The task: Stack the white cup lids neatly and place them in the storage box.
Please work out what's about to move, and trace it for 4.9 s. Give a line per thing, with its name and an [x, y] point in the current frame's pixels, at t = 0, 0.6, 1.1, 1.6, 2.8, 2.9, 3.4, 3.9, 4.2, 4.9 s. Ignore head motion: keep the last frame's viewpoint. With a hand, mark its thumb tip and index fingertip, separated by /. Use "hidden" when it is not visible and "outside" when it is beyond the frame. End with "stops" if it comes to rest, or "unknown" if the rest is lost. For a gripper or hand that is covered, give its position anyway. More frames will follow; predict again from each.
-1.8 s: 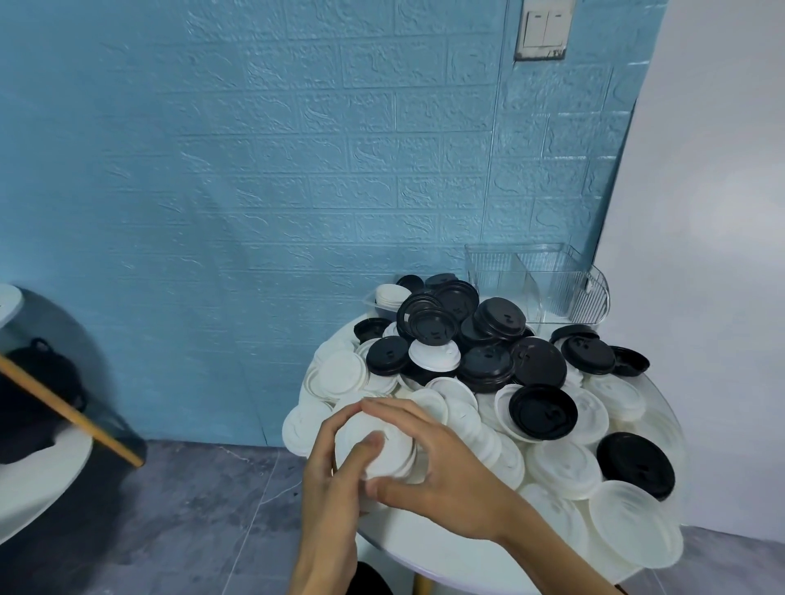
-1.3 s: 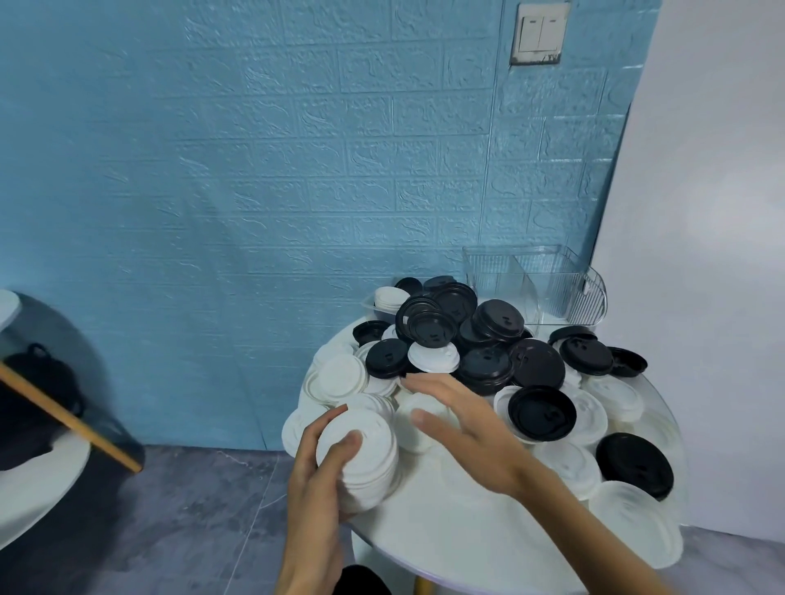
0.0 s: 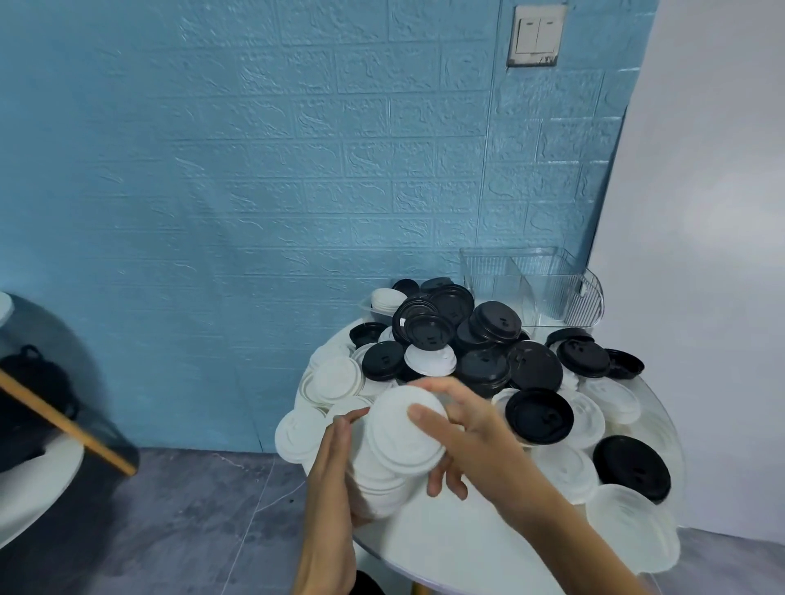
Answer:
tall stack of white cup lids: [380, 476] [384, 472] [387, 470] [343, 478] [277, 472] [279, 472] [286, 461] [393, 439] [452, 453] [462, 463]
white cup lid: [406, 429] [382, 449] [387, 447] [339, 463] hidden hidden hidden hidden hidden hidden
white cup lid: hidden hidden hidden hidden hidden hidden [314, 372] [427, 400] [462, 419] [461, 445]
left hand: [340, 419]/[365, 401] [375, 447]/[372, 417] [383, 445]/[374, 410] [341, 447]/[334, 426] [270, 442]/[262, 422] [270, 442]/[262, 422] [276, 432]/[273, 412] [381, 393]/[385, 375] [432, 393]/[443, 380] [454, 442]/[450, 401]
right hand: [411, 408]/[408, 395] [392, 431]/[380, 420] [391, 436]/[382, 418] [360, 416]/[337, 418] [288, 448]/[271, 410] [289, 441]/[271, 398] [289, 389]/[302, 337] [403, 420]/[416, 360] [433, 446]/[442, 383] [441, 484]/[450, 406]

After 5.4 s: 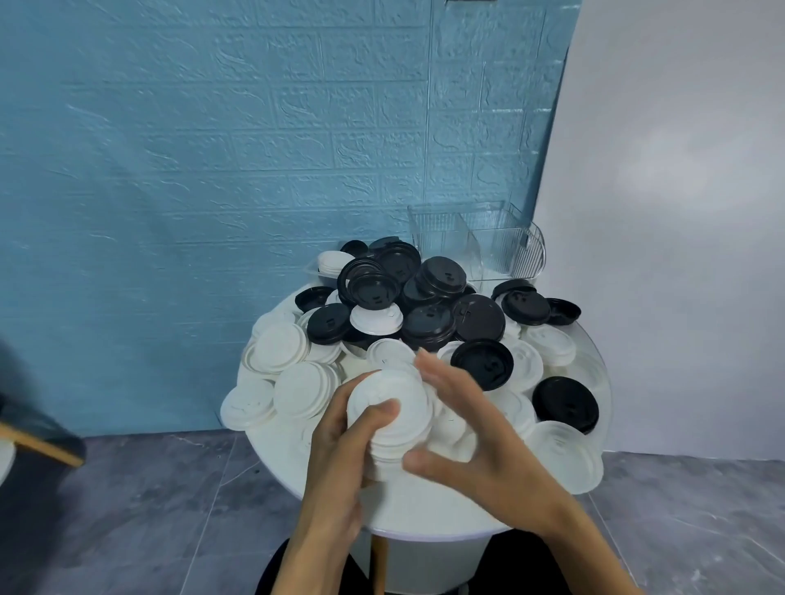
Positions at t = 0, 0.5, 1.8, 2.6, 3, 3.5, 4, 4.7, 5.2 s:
tall stack of white cup lids: [390, 418] [431, 422] [426, 420] [393, 423] [395, 429] [390, 430] [382, 423] [398, 430] [411, 442]
white cup lid: [563, 456] [563, 456] [476, 369] [389, 396] [390, 400] [387, 402] hidden hidden hidden
white cup lid: [488, 462] [488, 462] [488, 462] hidden hidden hidden [491, 471] [502, 432] [416, 414]
left hand: [396, 412]/[386, 377] [435, 414]/[426, 377] [416, 376]/[418, 357] [383, 389]/[388, 369] [393, 397]/[388, 371] [394, 402]/[387, 373] [379, 408]/[379, 387] [394, 398]/[395, 376] [401, 388]/[410, 384]
right hand: [403, 456]/[417, 360] [553, 493]/[550, 422] [473, 355]/[473, 327] [401, 373]/[381, 364] [400, 376]/[380, 366] [392, 380]/[375, 370] [463, 493]/[479, 454] [488, 463]/[502, 412] [403, 459]/[389, 415]

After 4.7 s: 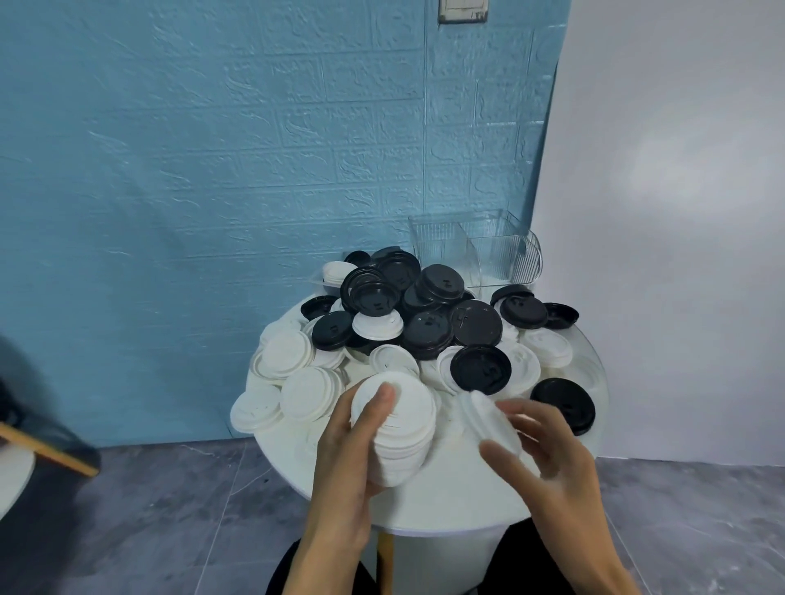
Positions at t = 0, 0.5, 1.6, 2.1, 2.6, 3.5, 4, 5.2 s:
tall stack of white cup lids: [395, 426] [406, 437] [405, 428] [405, 429] [403, 431] [402, 436] stops
white cup lid: [489, 424] [408, 406] hidden hidden hidden hidden hidden hidden
white cup lid: [501, 417] [501, 417] [499, 424] [509, 427] [508, 409] [522, 421] [492, 415] [404, 415]
black cup lid: [481, 369] [481, 369] [495, 376] [478, 404] [494, 370] [496, 419] stops
left hand: [389, 395]/[393, 377] [396, 386]/[407, 384] [400, 413]/[399, 389] [403, 413]/[400, 389] [398, 414]/[395, 389] [401, 419]/[399, 393] [405, 413]/[400, 391] [408, 415]/[402, 396]
right hand: [479, 455]/[494, 408] [398, 452]/[385, 411] [478, 446]/[493, 402] [478, 447]/[499, 406] [485, 418]/[504, 395] [498, 433]/[519, 375] [471, 435]/[488, 393] [401, 457]/[409, 391]

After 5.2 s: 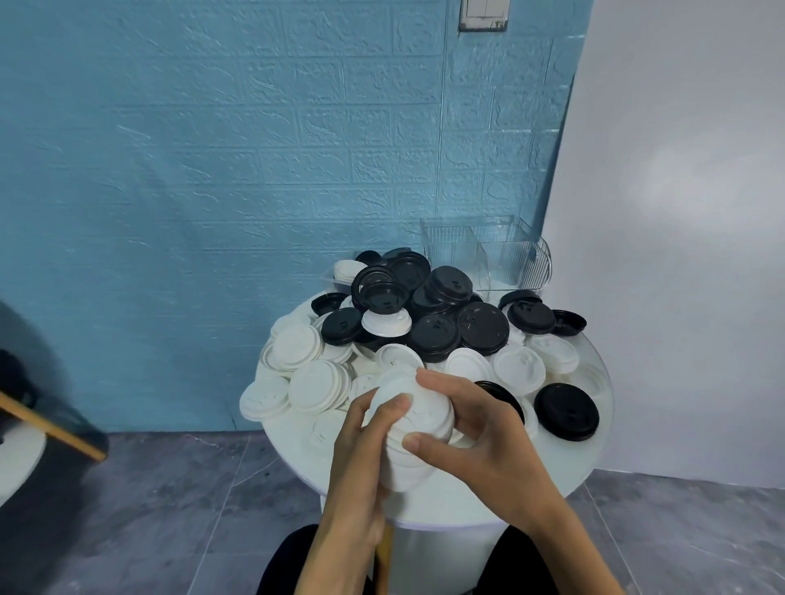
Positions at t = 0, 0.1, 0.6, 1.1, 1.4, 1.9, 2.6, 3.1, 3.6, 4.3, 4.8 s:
tall stack of white cup lids: [411, 432] [413, 433] [403, 426] [378, 428] [365, 429] [353, 429] [357, 434] [383, 447] [388, 440] [442, 346] [484, 315]
white cup lid: hidden hidden hidden [437, 404] [417, 396] [398, 386] [406, 364] [387, 406] [390, 414] [443, 328] hidden
left hand: [414, 407]/[409, 390] [416, 404]/[411, 392] [401, 412]/[397, 393] [371, 414]/[369, 391] [360, 413]/[357, 384] [350, 415]/[341, 389] [353, 415]/[346, 391] [363, 394]/[381, 386] [389, 424]/[389, 395] [448, 336]/[411, 317] [484, 290]/[465, 298]
right hand: [406, 448]/[416, 385] [412, 456]/[420, 388] [440, 419]/[441, 384] [412, 434]/[423, 389] [401, 412]/[411, 370] [381, 405]/[395, 364] [394, 384]/[423, 351] [383, 440]/[392, 383] [390, 459]/[394, 391] [460, 341]/[453, 294] [501, 315]/[494, 277]

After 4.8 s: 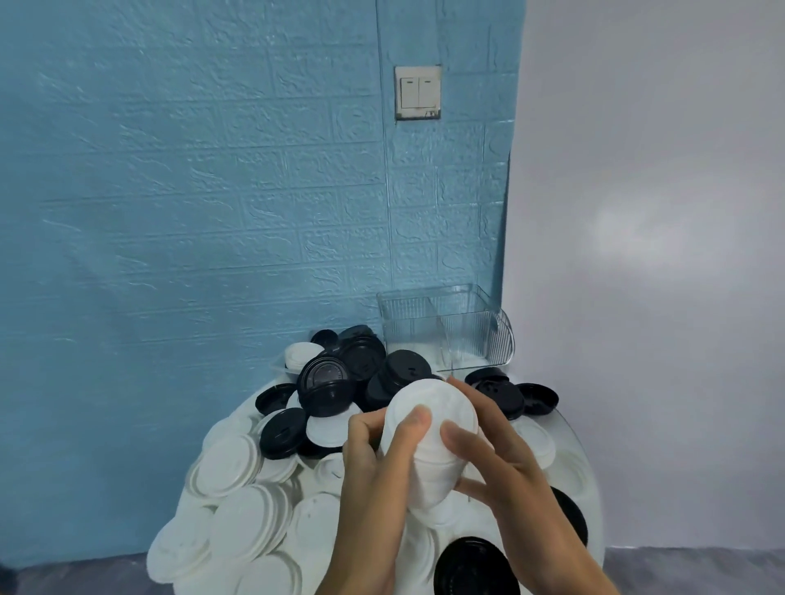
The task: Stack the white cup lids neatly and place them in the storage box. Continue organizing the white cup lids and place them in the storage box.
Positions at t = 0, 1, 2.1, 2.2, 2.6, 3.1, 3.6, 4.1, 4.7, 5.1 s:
tall stack of white cup lids: [429, 438] [464, 276] [455, 302] [456, 308] [458, 322] [460, 332] [454, 328] stops
left hand: [423, 413]/[409, 411] [467, 272]/[455, 247] [459, 294]/[443, 276] [460, 300]/[444, 283] [459, 308]/[445, 297] [446, 305]/[444, 310] [432, 285]/[429, 281] [384, 339]/[382, 313] outside/[259, 583] outside/[263, 581]
right hand: [447, 441]/[439, 385] [466, 249]/[468, 241] [447, 288]/[458, 272] [447, 293]/[460, 277] [447, 305]/[462, 291] [444, 315]/[464, 292] [453, 288]/[461, 287] [423, 366]/[421, 333] outside/[361, 554] outside/[288, 581]

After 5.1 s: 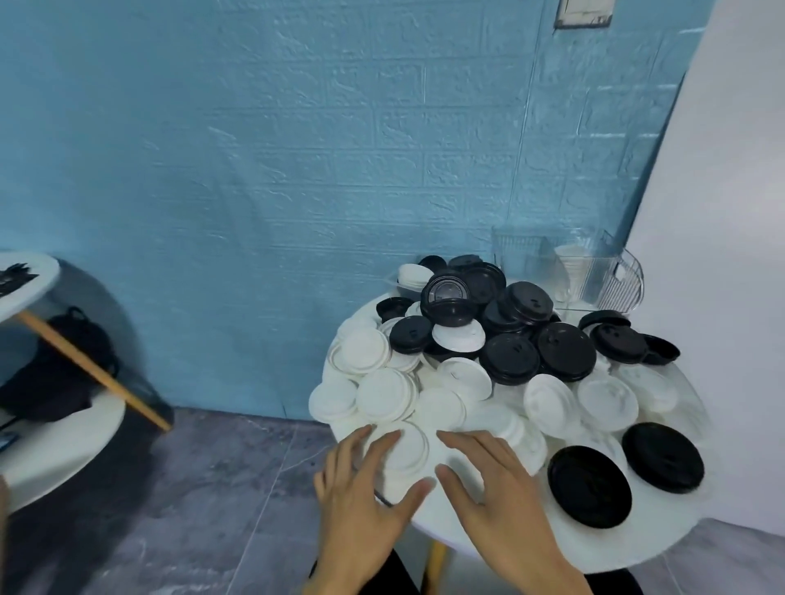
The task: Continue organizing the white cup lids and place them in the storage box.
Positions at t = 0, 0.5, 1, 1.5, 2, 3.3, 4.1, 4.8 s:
white cup lid: [401, 448] [406, 458] [416, 472] [415, 471] [444, 467] [443, 477] [469, 483] [453, 490]
white cup lid: [384, 395] [384, 395] [384, 395] [387, 392] [408, 439] [443, 469] [455, 469] hidden
white cup lid: hidden hidden hidden hidden [388, 388] [390, 394] [428, 469] [446, 470]
left hand: [435, 487]/[406, 435] [439, 487]/[417, 454] [453, 513]/[420, 437] [413, 406]/[394, 369] [431, 471]/[424, 419] [416, 412]/[402, 376] [456, 511]/[448, 454] [452, 477]/[468, 464]
right hand: [437, 471]/[433, 436] [436, 474]/[430, 443] [435, 461]/[427, 435] [399, 487]/[404, 434] [410, 487]/[440, 414] [429, 520]/[436, 471] [430, 511]/[459, 437] [432, 507]/[447, 444]

